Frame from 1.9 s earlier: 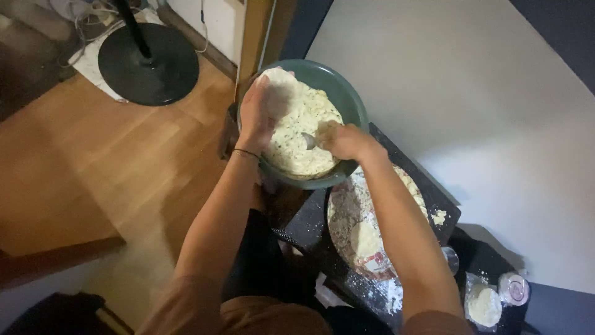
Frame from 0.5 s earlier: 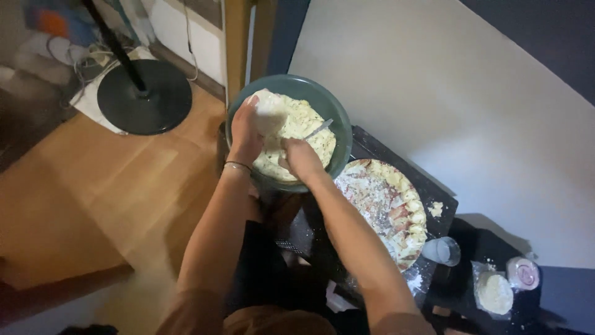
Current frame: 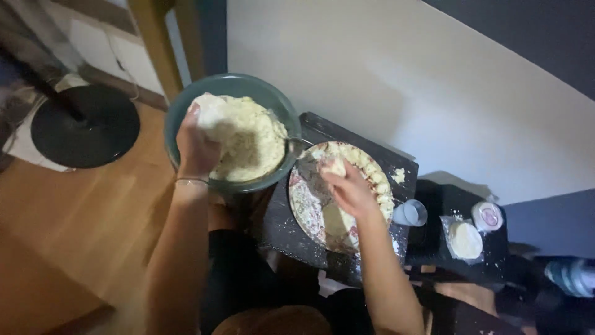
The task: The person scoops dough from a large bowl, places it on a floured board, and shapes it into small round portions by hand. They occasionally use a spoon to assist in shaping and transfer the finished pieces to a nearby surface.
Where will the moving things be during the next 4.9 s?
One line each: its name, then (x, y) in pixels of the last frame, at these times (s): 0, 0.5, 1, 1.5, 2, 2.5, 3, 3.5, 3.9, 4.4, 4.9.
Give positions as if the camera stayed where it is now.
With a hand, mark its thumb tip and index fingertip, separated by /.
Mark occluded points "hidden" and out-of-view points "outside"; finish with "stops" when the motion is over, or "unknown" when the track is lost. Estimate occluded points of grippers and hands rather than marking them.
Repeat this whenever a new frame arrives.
round dough wrapper: (213, 114) (343, 168) (371, 196) (380, 191) (379, 185) (394, 188) (398, 194) (404, 197) (407, 200) (421, 204) (405, 213)
small lump of filling: (335, 167) (385, 242) (394, 249) (400, 231) (443, 231) (428, 234) (413, 198) (407, 196) (408, 203) hidden hidden
left hand: (212, 133)/(201, 100) (328, 184)/(333, 156) (360, 204)/(368, 178) (374, 211)/(372, 184) (374, 196)/(371, 164) (400, 177)/(387, 173) (409, 176)/(392, 190) (419, 203)/(411, 192) (433, 209)/(419, 202) (449, 214)/(443, 199) (433, 225)/(412, 202)
right hand: (320, 175)/(325, 159) (389, 230)/(386, 225) (381, 243)/(382, 236) (407, 216)/(403, 215) (435, 223)/(435, 209) (413, 230)/(421, 216) (403, 207)/(420, 180) (399, 213)/(424, 193) (410, 214)/(418, 209) stops

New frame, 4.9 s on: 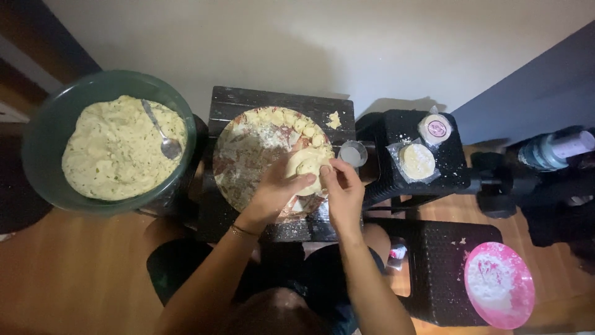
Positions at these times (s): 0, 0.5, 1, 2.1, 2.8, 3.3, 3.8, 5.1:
round dough wrapper: (310, 168) (309, 167) (308, 164) (310, 167) (312, 171) (315, 176) (316, 164) (302, 179)
left hand: (325, 175)/(310, 155) (331, 170)/(313, 150) (322, 165)/(310, 146) (324, 160)/(318, 143) (318, 161)/(312, 147) (327, 172)/(325, 159) (321, 176)/(313, 149) (323, 204)/(316, 159)
right hand: (326, 166)/(330, 160) (321, 167)/(324, 162) (325, 167)/(327, 156) (325, 161)/(326, 155) (325, 170)/(325, 158) (329, 175)/(329, 164) (330, 171)/(331, 165) (316, 182)/(318, 170)

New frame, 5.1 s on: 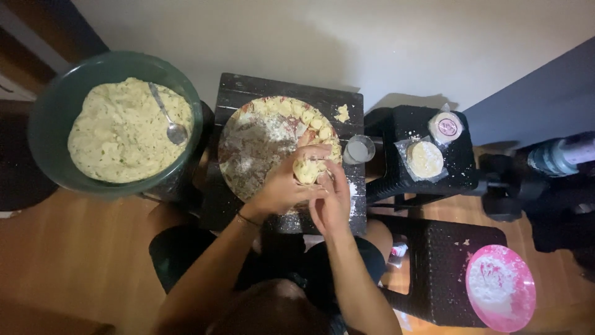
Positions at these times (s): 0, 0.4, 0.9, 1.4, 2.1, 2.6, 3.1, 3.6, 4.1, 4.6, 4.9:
round dough wrapper: (309, 170) (304, 175) (303, 173) (307, 171) (306, 170) (316, 178) (317, 182) (313, 193) (308, 198) (314, 172) (317, 169)
left hand: (329, 197)/(325, 150) (329, 193)/(326, 158) (323, 198)/(321, 159) (332, 191)/(333, 155) (338, 175)/(328, 159) (332, 189)/(333, 165) (332, 186)/(333, 166) (324, 200)/(327, 182) (322, 215)/(318, 190) (336, 192)/(338, 159) (341, 195)/(342, 155)
right hand: (321, 175)/(325, 163) (322, 173)/(318, 165) (309, 180)/(305, 155) (318, 181)/(311, 163) (332, 178)/(320, 166) (316, 177)/(319, 163) (326, 171)/(319, 167) (303, 189)/(309, 171) (301, 193)/(309, 178) (328, 184)/(328, 175) (328, 170)/(327, 156)

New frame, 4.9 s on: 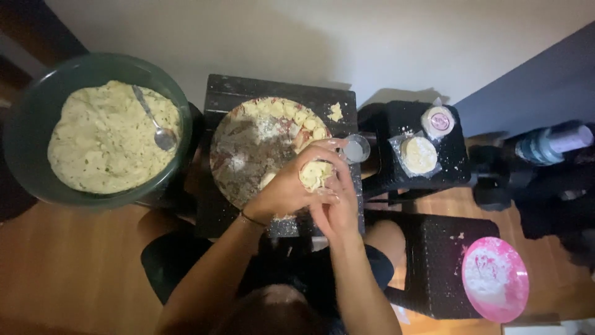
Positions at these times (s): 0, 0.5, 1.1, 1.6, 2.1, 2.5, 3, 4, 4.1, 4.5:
round dough wrapper: (315, 174) (317, 174) (308, 165) (314, 169) (316, 170) (330, 178) (331, 169) stops
left hand: (342, 201)/(342, 160) (344, 200)/(336, 170) (333, 177)/(327, 163) (317, 150)/(323, 147) (340, 175)/(330, 168) (325, 165)/(323, 179) (326, 161)/(316, 164) (273, 213)/(268, 207) (276, 228)/(270, 218) (279, 219)/(283, 218)
right hand: (326, 173)/(325, 159) (328, 174)/(317, 154) (307, 184)/(308, 170) (317, 180)/(319, 162) (310, 187)/(324, 164) (323, 181)/(334, 171) (330, 179)/(338, 162) (349, 166)/(361, 129) (346, 164)/(351, 131) (348, 152)/(359, 124)

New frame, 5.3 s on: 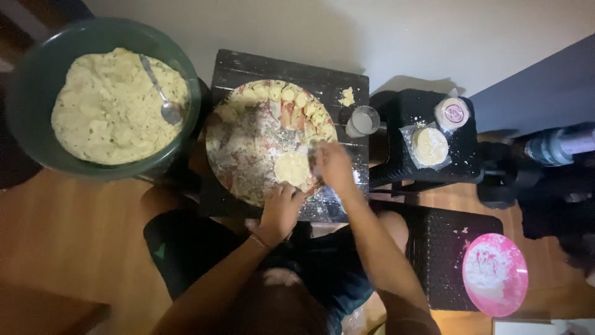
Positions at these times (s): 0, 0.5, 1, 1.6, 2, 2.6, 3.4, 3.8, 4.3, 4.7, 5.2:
metal spoon: (161, 94) (161, 94) (161, 94) (161, 94) (161, 94) (161, 94) (161, 94) (160, 93) (206, 105) (368, 128) (368, 125)
round dough wrapper: (292, 168) (290, 166) (300, 145) (294, 148) (289, 148) (273, 133) (164, 132) (47, 169) (196, 154) (290, 155) (351, 133)
left hand: (299, 200)/(302, 198) (285, 157)/(282, 149) (307, 141)/(301, 135) (273, 147)/(276, 152) (277, 126)/(299, 127) (287, 122)/(288, 123) (216, 155)/(205, 117) (77, 144)/(107, 136) (212, 161)/(209, 142) (282, 172)/(283, 144) (335, 138)/(323, 122)
right hand: (315, 150)/(318, 148) (299, 155)/(304, 153) (326, 139)/(331, 110) (321, 141)/(329, 110) (313, 133)/(312, 109) (296, 146)/(304, 124) (193, 83)/(196, 80) (148, 84)/(151, 81) (214, 111)/(222, 114) (372, 150)/(369, 145) (383, 134)/(381, 140)

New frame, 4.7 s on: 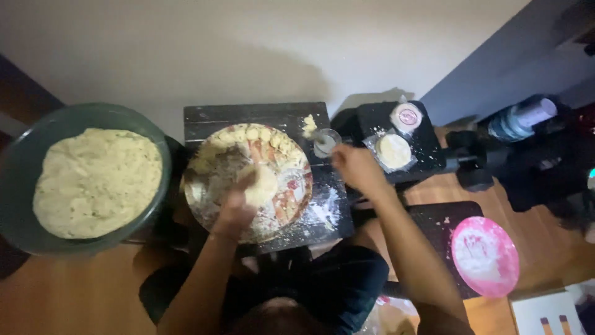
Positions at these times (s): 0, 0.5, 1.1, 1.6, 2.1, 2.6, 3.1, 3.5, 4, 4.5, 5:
metal spoon: (329, 145) (331, 142) (326, 148) (306, 168) (331, 157) (308, 159) (320, 153) (324, 148) (317, 167) (321, 164) (317, 160)
round dough wrapper: (258, 185) (298, 152) (300, 142) (291, 141) (286, 149) (296, 174) (292, 175) (289, 173) (282, 168) (273, 161) (279, 158)
left hand: (261, 202)/(256, 176) (298, 161)/(285, 149) (261, 131)/(300, 119) (265, 129)/(283, 126) (273, 141)/(274, 134) (287, 194)/(286, 182) (278, 192)/(278, 181) (279, 192)/(278, 184) (276, 177)/(275, 152) (274, 182)/(262, 158) (276, 172)/(268, 151)
right hand: (335, 164)/(333, 160) (345, 147)/(345, 152) (343, 163)/(333, 165) (323, 180)/(318, 180) (353, 168)/(346, 166) (334, 171)/(324, 164) (343, 164)/(334, 157) (345, 162)/(339, 155) (337, 177)/(337, 171) (337, 179)/(332, 173) (336, 184)/(328, 166)

